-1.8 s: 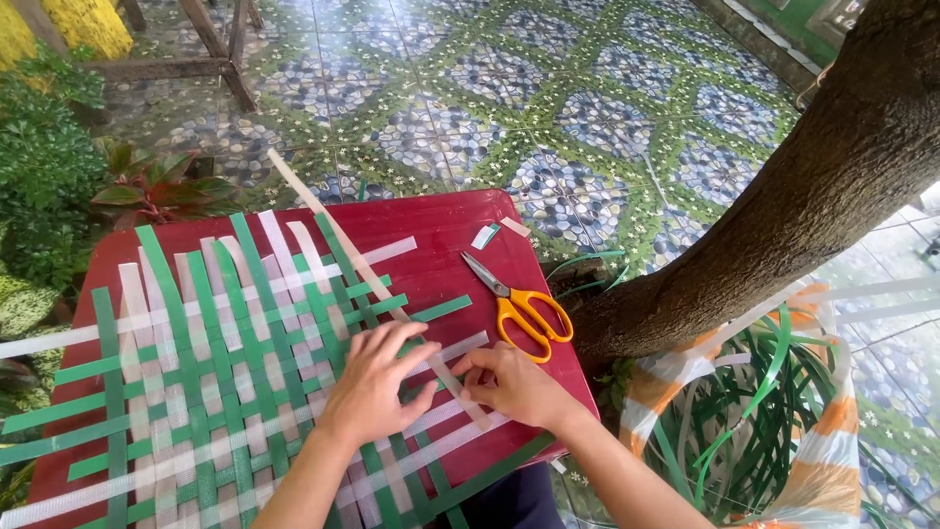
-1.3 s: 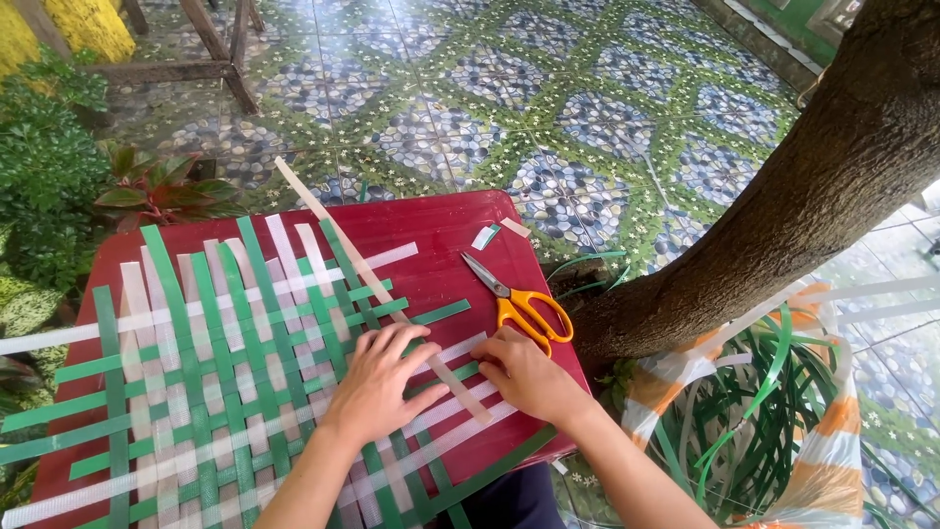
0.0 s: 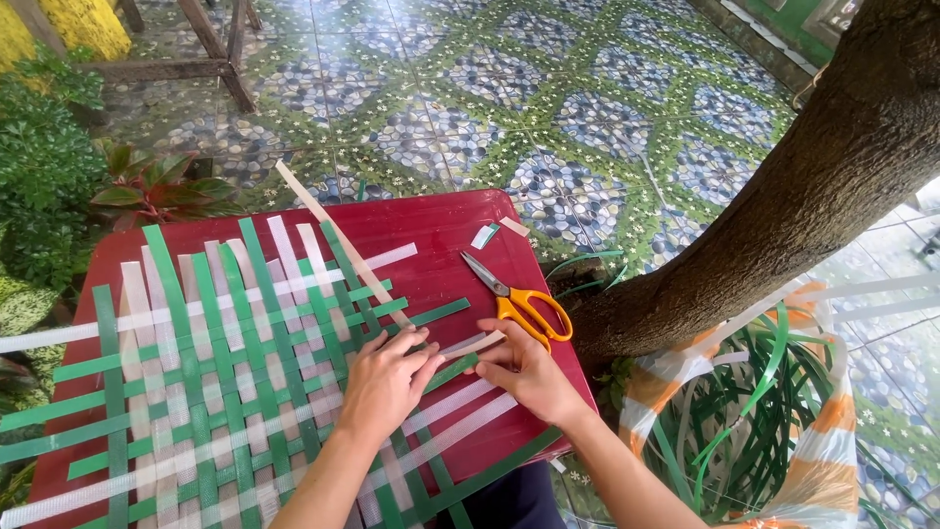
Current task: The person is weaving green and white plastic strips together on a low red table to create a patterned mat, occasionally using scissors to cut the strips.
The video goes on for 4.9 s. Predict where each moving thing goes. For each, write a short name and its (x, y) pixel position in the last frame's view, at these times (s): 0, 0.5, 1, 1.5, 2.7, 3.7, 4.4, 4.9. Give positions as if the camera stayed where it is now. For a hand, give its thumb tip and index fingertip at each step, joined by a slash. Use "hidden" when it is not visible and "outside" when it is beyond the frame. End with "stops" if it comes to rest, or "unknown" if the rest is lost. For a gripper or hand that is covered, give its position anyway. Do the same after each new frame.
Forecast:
left hand: (441, 359)/(437, 351) (440, 359)/(435, 347) (450, 382)/(437, 348) (450, 381)/(437, 347) (462, 391)/(440, 349) (426, 369)/(436, 351) (421, 369)/(430, 362) (385, 353)/(383, 308)
right hand: (477, 368)/(475, 328) (482, 340)/(476, 351) (487, 329)/(480, 347) (487, 339)/(486, 350) (479, 388)/(502, 391) (481, 390)/(493, 368) (460, 362)/(457, 369) (403, 320)/(402, 314)

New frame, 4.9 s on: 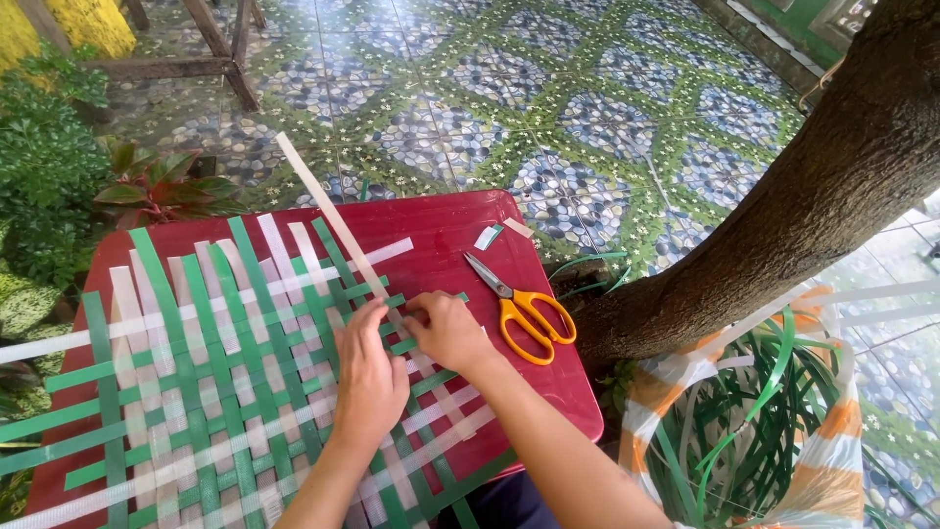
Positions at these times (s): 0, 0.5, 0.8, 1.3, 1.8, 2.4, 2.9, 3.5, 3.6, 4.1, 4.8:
long off-white plastic strip: (378, 287) (384, 289) (394, 287) (405, 289) (404, 289) (403, 283) (403, 287) (410, 289) stops
green and white woven mat: (232, 384) (239, 380) (256, 372) (267, 368) stops
left hand: (388, 354)/(387, 309) (373, 353)/(368, 313) (413, 405)/(352, 333) (427, 415)/(370, 336) stops
right hand: (406, 321)/(405, 314) (397, 317)/(408, 317) (406, 314)/(412, 314) (412, 311)/(418, 314) (413, 312)/(428, 319) (388, 258)/(396, 264) (392, 261)/(395, 272) (399, 257)/(406, 268) (400, 259)/(406, 269) (393, 251)/(400, 264) (389, 248)/(392, 254)

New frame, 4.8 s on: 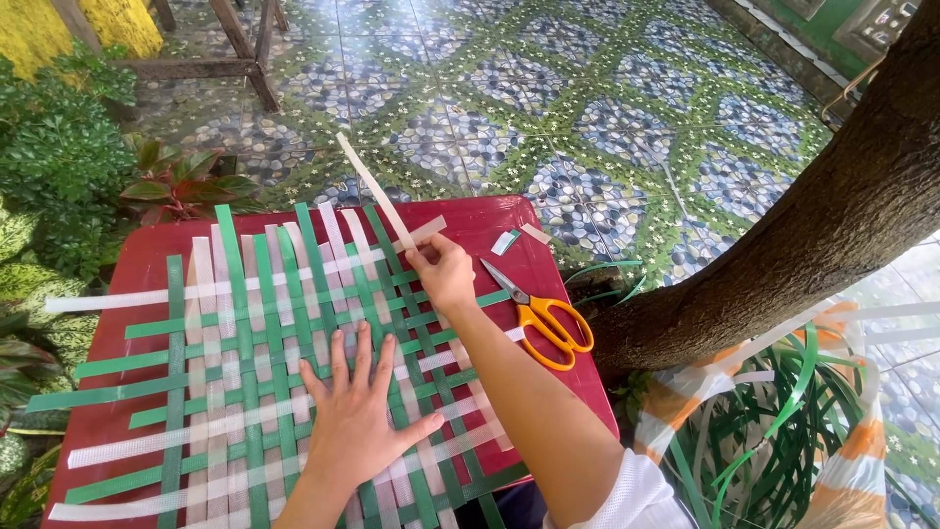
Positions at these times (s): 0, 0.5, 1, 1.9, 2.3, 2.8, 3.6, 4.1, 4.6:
long off-white plastic strip: (429, 291) (431, 291) (447, 294) (462, 298) (461, 295) (453, 300) (445, 327) stops
left hand: (445, 416)/(392, 333) (444, 415)/(391, 332) (445, 415)/(394, 333) (444, 413)/(393, 332) (443, 413)/(392, 332) (446, 421)/(400, 344) (445, 421)/(400, 345) (454, 459)/(406, 393) (393, 380)/(402, 373)
right hand: (408, 250)/(411, 256) (405, 235)/(423, 242) (437, 231)/(466, 201) (465, 233)/(466, 235) (456, 249)/(453, 239) (452, 284)/(449, 289) (440, 312)/(438, 317) (448, 311)/(442, 309) (439, 304)/(447, 313)

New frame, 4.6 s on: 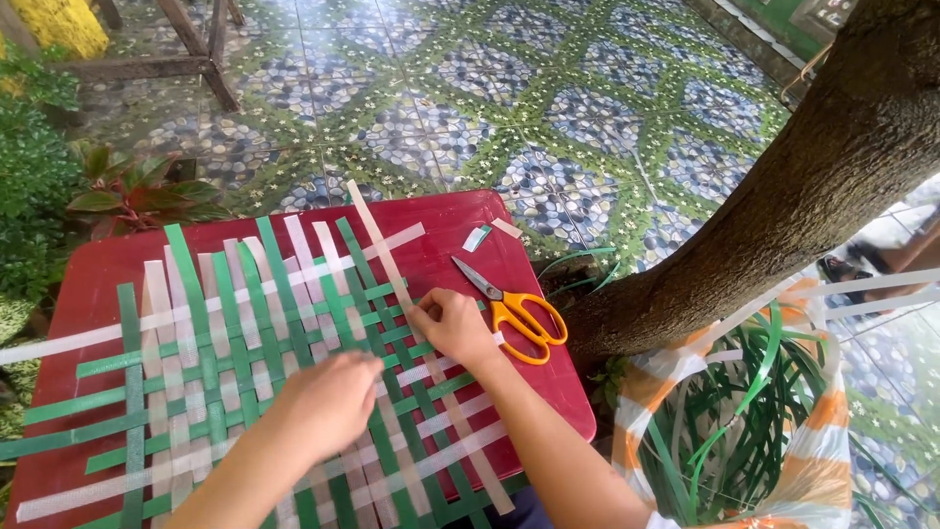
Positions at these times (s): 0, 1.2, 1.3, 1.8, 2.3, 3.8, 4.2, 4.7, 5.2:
left hand: (363, 391)/(372, 382) (409, 322)/(398, 311) (408, 321)/(397, 310) (407, 323)/(398, 310) (402, 319)/(397, 308) (404, 327)/(396, 294) (404, 326)/(396, 292) (413, 332)/(396, 291) (431, 345)/(395, 293)
right hand: (408, 308)/(417, 318) (427, 312)/(436, 317) (429, 311)/(438, 318) (430, 310)/(436, 316) (435, 311)/(436, 315) (413, 318)/(426, 313) (412, 326)/(421, 324) (424, 325)/(414, 316) (462, 420)/(473, 428)

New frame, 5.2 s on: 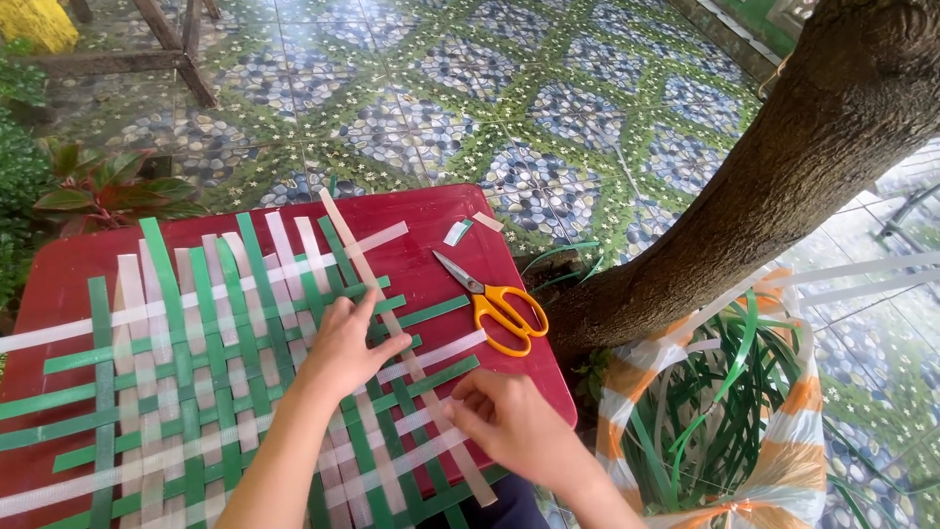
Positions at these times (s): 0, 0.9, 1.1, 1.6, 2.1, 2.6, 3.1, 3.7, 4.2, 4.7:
long off-white plastic strip: (399, 335) (392, 306) stops
green and white woven mat: (229, 376) (241, 363) stops
left hand: (411, 336)/(375, 285) (424, 384)/(380, 309) (428, 387)/(395, 317) (429, 385)/(398, 314) (425, 375)/(398, 312) (412, 369)/(395, 313) (412, 370)/(397, 313) (435, 392)/(396, 314) (441, 402)/(398, 314) (441, 402)/(398, 313)
right hand: (440, 409)/(452, 417) (420, 361)/(425, 361) (428, 361)/(424, 364) (451, 435)/(460, 424) (443, 433)/(458, 420) (456, 447)/(456, 426) (428, 478)/(449, 428) (461, 449)/(487, 446) (489, 435)/(488, 415) (474, 452)/(469, 437)

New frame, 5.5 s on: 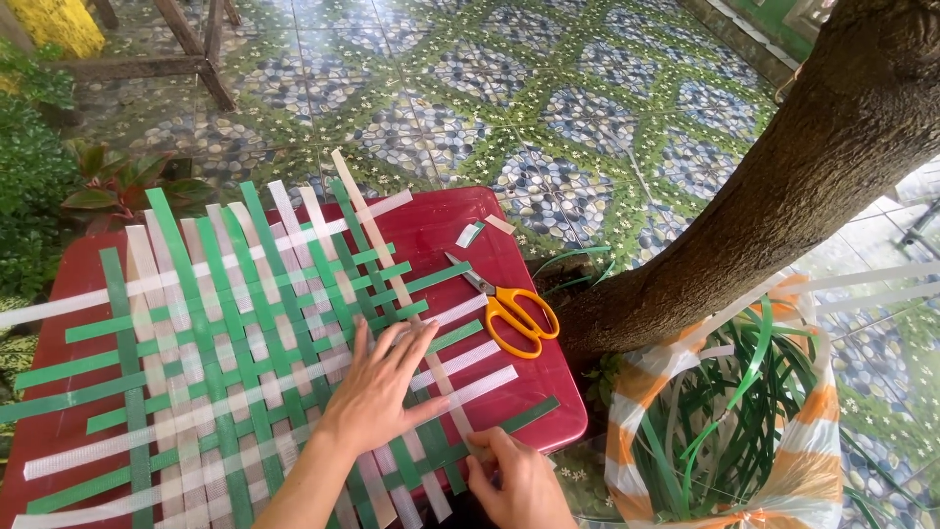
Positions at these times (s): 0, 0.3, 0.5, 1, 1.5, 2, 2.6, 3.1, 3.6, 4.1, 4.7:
left hand: (454, 402)/(436, 321) (452, 400)/(441, 346) (449, 403)/(441, 362) (454, 429)/(445, 389) (449, 417)/(456, 391) (447, 416)/(450, 396) (447, 405)/(451, 372) (456, 424)/(445, 356) (454, 418)/(445, 379) (454, 420)/(445, 378) (453, 418)/(441, 373)
right hand: (470, 462)/(469, 445) (469, 462)/(468, 447) (469, 462)/(468, 447) (468, 463)/(469, 449) (501, 399)/(495, 410) (517, 387)/(524, 414) (520, 342)/(527, 363) (487, 461)/(492, 449) (471, 478)/(479, 441) (468, 472)/(481, 441) (467, 468)/(478, 440)

